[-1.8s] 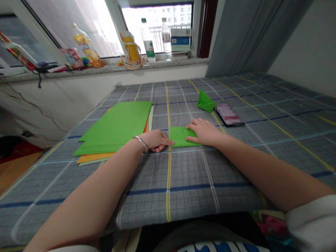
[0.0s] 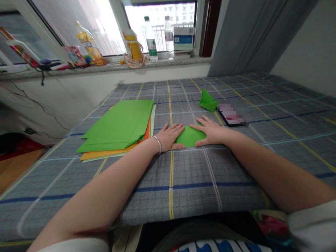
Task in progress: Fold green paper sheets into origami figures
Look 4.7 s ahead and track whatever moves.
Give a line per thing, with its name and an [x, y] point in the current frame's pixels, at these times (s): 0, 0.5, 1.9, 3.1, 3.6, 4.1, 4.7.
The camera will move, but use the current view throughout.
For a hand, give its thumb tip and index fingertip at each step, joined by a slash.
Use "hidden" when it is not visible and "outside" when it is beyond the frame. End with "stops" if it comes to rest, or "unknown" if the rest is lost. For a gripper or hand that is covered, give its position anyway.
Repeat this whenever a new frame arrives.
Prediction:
green paper sheet: [190, 136] [190, 136] [191, 136] [189, 129] [191, 128] [187, 120] [190, 129]
left hand: [185, 147]/[185, 127] [178, 149]/[177, 128] [190, 148]/[193, 139] [191, 137]/[189, 138] [185, 131]/[182, 133] [177, 123]/[177, 123] [185, 129]/[185, 130]
right hand: [195, 146]/[190, 125] [206, 145]/[200, 126] [198, 146]/[192, 131] [195, 137]/[197, 139] [200, 134]/[202, 134] [206, 124]/[205, 119] [192, 132]/[188, 128]

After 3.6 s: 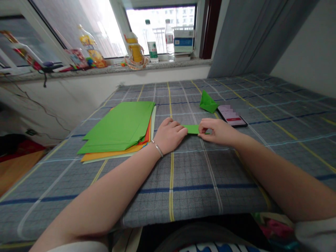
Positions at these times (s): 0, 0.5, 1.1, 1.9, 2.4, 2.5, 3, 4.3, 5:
green paper sheet: [191, 130] [187, 122] [190, 130] [188, 126] [189, 125] [190, 125] [189, 129] [193, 123] [189, 116]
left hand: [186, 133]/[183, 135] [177, 125]/[177, 125] [186, 130]/[185, 131] [172, 126]/[172, 127] [169, 125]/[170, 126] [170, 125]/[170, 126] [179, 130]/[179, 131] [174, 122]/[175, 124] [177, 125]/[176, 128]
right hand: [200, 135]/[203, 135] [206, 125]/[205, 121] [192, 134]/[188, 129] [202, 125]/[195, 122] [205, 123]/[197, 121] [205, 121]/[198, 119] [198, 128]/[194, 129] [211, 119]/[208, 119] [209, 113]/[206, 117]

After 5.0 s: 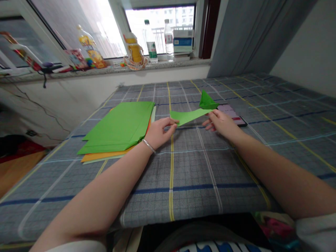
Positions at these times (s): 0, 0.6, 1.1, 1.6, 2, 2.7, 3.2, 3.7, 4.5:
green paper sheet: [189, 116] [186, 124] [191, 117] [200, 130] [199, 134] [199, 132] [190, 129] [187, 126] [190, 123]
left hand: [176, 125]/[176, 128] [174, 131]/[176, 123] [174, 125]/[176, 118] [183, 139]/[191, 137] [189, 149]/[191, 139] [187, 139]/[182, 141] [179, 130]/[178, 129] [174, 128]/[174, 125] [177, 127]/[176, 120]
right hand: [209, 112]/[206, 117] [204, 123]/[202, 124] [204, 122]/[204, 119] [206, 118]/[206, 112] [210, 112]/[206, 114] [213, 111]/[212, 111] [198, 134]/[194, 134] [209, 145]/[189, 140] [201, 144]/[187, 141]

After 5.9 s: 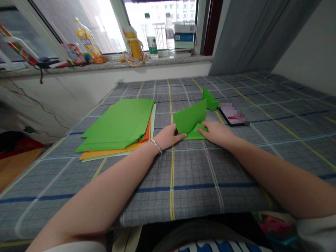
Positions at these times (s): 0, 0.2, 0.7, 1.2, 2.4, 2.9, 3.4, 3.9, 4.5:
left hand: [185, 136]/[184, 132] [185, 137]/[184, 133] [183, 135]/[183, 132] [184, 138]/[181, 121] [186, 135]/[192, 134] [189, 136]/[192, 133] [191, 137]/[190, 133] [186, 139]/[190, 132] [184, 138]/[192, 135]
right hand: [198, 129]/[202, 132] [198, 129]/[203, 131] [199, 129]/[203, 130] [199, 129]/[204, 131] [199, 130]/[201, 128] [195, 133]/[196, 132] [192, 137]/[196, 131] [194, 138]/[197, 129] [200, 140]/[206, 128]

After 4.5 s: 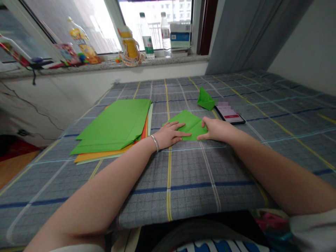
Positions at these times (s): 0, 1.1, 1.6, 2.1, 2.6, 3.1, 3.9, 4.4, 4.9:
green paper sheet: [191, 126] [192, 126] [191, 124] [188, 121] [188, 121] [188, 121] [183, 118] stops
left hand: [181, 138]/[189, 135] [176, 139]/[182, 138] [187, 140]/[188, 138] [190, 135]/[188, 135] [189, 135]/[187, 135] [185, 132]/[183, 133] [174, 125]/[175, 127] [176, 126]/[179, 126] [185, 130]/[184, 132]
right hand: [197, 139]/[203, 127] [214, 142]/[226, 135] [203, 141]/[199, 137] [194, 134]/[195, 135] [194, 134]/[195, 135] [197, 132]/[197, 133] [206, 124]/[208, 124] [197, 124]/[197, 125] [189, 130]/[190, 131]

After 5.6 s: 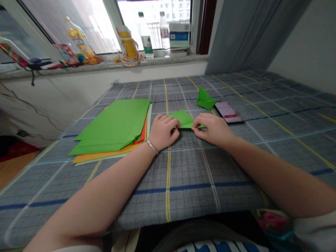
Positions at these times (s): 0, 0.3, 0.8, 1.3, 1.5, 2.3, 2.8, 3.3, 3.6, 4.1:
green paper sheet: [184, 120] [185, 121] [185, 119] [186, 118] [185, 116] [184, 119] [184, 120] [178, 104] [177, 105] [184, 112]
left hand: [177, 129]/[179, 129] [180, 130]/[179, 132] [175, 127]/[174, 128] [170, 125]/[169, 127] [168, 123]/[170, 121] [177, 128]/[180, 126] [175, 128]/[180, 124] [172, 114]/[176, 110] [171, 111]/[173, 106] [173, 115]/[175, 110]
right hand: [195, 128]/[194, 130] [193, 129]/[193, 132] [202, 123]/[202, 125] [206, 120]/[207, 121] [206, 121]/[206, 122] [205, 126]/[205, 128] [197, 129]/[197, 129] [201, 116]/[212, 94] [194, 121]/[202, 101] [196, 118]/[194, 113]

